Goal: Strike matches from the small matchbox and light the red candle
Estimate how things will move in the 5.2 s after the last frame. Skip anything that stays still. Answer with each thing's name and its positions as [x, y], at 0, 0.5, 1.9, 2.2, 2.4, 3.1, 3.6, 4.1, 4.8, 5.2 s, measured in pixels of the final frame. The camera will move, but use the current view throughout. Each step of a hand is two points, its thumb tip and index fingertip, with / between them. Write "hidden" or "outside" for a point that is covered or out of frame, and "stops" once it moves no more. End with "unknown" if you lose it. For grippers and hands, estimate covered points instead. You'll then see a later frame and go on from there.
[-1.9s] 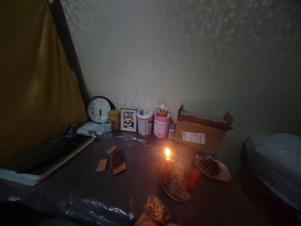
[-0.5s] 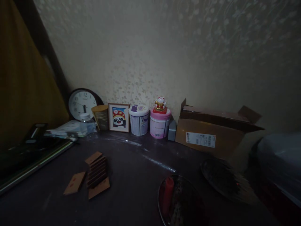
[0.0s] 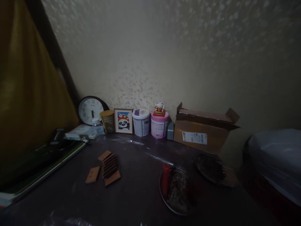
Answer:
small brown matchbox (second): [112, 178] [112, 178] [112, 178] [112, 178] [112, 178] [112, 178] [113, 176] [110, 161] [111, 176] [114, 175]

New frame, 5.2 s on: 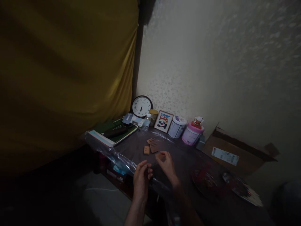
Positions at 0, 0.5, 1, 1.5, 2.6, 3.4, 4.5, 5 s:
small brown matchbox (second): [161, 157] [180, 190] [191, 199] [191, 201] [192, 198] [193, 203] [187, 191] [188, 192]
left hand: [147, 164]/[146, 161] [178, 183]/[183, 185] [191, 194]/[195, 193] [192, 196]/[194, 193] [188, 191]/[196, 194] [190, 194]/[194, 197] [185, 187]/[188, 182] [186, 190]/[190, 185]
right hand: [159, 157]/[160, 153] [181, 197]/[183, 183] [194, 211]/[196, 191] [197, 215]/[198, 194] [199, 214]/[199, 194] [198, 214]/[197, 195] [198, 209]/[194, 204] [199, 210]/[195, 205]

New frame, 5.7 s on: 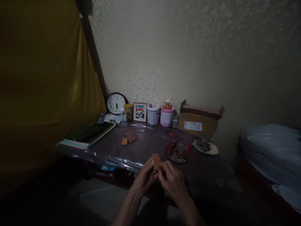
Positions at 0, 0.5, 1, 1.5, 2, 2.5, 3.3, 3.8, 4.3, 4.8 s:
small brown matchbox (second): [157, 162] [158, 167] [158, 166] [160, 166] stops
left hand: [154, 161]/[157, 158] [156, 164]/[161, 160] [161, 169]/[158, 157] [163, 172]/[162, 158] [161, 168]/[161, 160] [158, 169]/[161, 161] [158, 166]/[159, 160] [160, 169]/[161, 162] [159, 169]/[160, 162] [157, 164]/[159, 162]
right hand: [161, 170]/[158, 168] [167, 162]/[165, 162] [163, 163]/[162, 161] [165, 163]/[165, 160] [166, 162]/[168, 163] [169, 162]/[168, 163] [169, 165]/[167, 164] [170, 165]/[168, 164] [170, 165]/[168, 164] [169, 167]/[167, 167]

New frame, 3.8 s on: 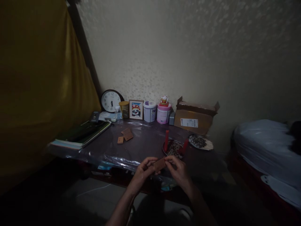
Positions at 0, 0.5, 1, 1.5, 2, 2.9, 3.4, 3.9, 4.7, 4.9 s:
left hand: [156, 167]/[158, 160] [156, 167]/[157, 160] [153, 162]/[155, 160] [154, 162]/[156, 160] [154, 162]/[155, 158] stops
right hand: [167, 162]/[164, 161] [167, 162]/[164, 161] [166, 164]/[164, 164] [166, 165]/[165, 165] [165, 165]/[163, 166] [164, 166]/[163, 167] [165, 167]/[164, 168] [165, 165]/[163, 165] [165, 167]/[162, 168] [165, 167]/[162, 169]

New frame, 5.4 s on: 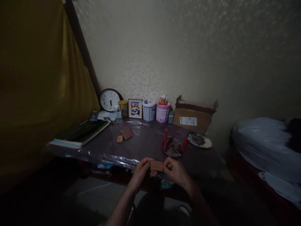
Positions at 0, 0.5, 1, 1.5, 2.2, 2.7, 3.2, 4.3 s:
small brown matchbox (second): [157, 166] [157, 166] [153, 161] [154, 161] [156, 158] [154, 160] [151, 160] [151, 159]
wooden match: hidden hidden [168, 157] [164, 157] [164, 156] hidden hidden [170, 149]
left hand: [153, 162]/[154, 162] [153, 162]/[154, 161] [148, 159]/[149, 157] [150, 159]/[151, 155] [151, 158]/[151, 153] [148, 155]/[151, 152] [150, 155]/[150, 153] [147, 159]/[152, 154]
right hand: [165, 166]/[164, 168] [165, 167]/[165, 168] [168, 160]/[167, 158] [163, 159]/[163, 160] [163, 158]/[165, 159] [161, 160]/[164, 162] [157, 163]/[157, 165] [168, 153]/[170, 149]

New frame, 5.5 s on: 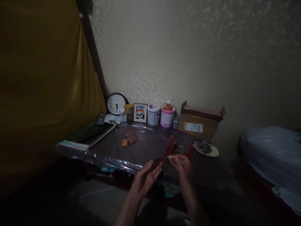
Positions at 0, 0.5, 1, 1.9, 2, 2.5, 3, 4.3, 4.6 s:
small brown matchbox (second): [157, 164] [158, 163] [159, 160] [162, 160] [163, 160] [160, 171] [162, 174] [139, 192] [139, 192]
wooden match: [171, 157] [162, 161] [162, 159] [165, 159] [166, 160] [167, 169] hidden [183, 162] [182, 160]
left hand: [151, 164]/[155, 161] [154, 166]/[157, 159] [155, 165]/[156, 160] [157, 163]/[158, 161] [158, 164]/[158, 161] [156, 177]/[156, 172] [157, 181]/[157, 176] [135, 193]/[137, 187] [135, 193]/[137, 187]
right hand: [175, 156]/[174, 157] [166, 166]/[163, 164] [167, 167]/[162, 163] [169, 165]/[165, 162] [170, 166]/[166, 162] [172, 177]/[169, 175] [176, 179]/[171, 177] [190, 166]/[189, 165] [189, 163]/[187, 163]

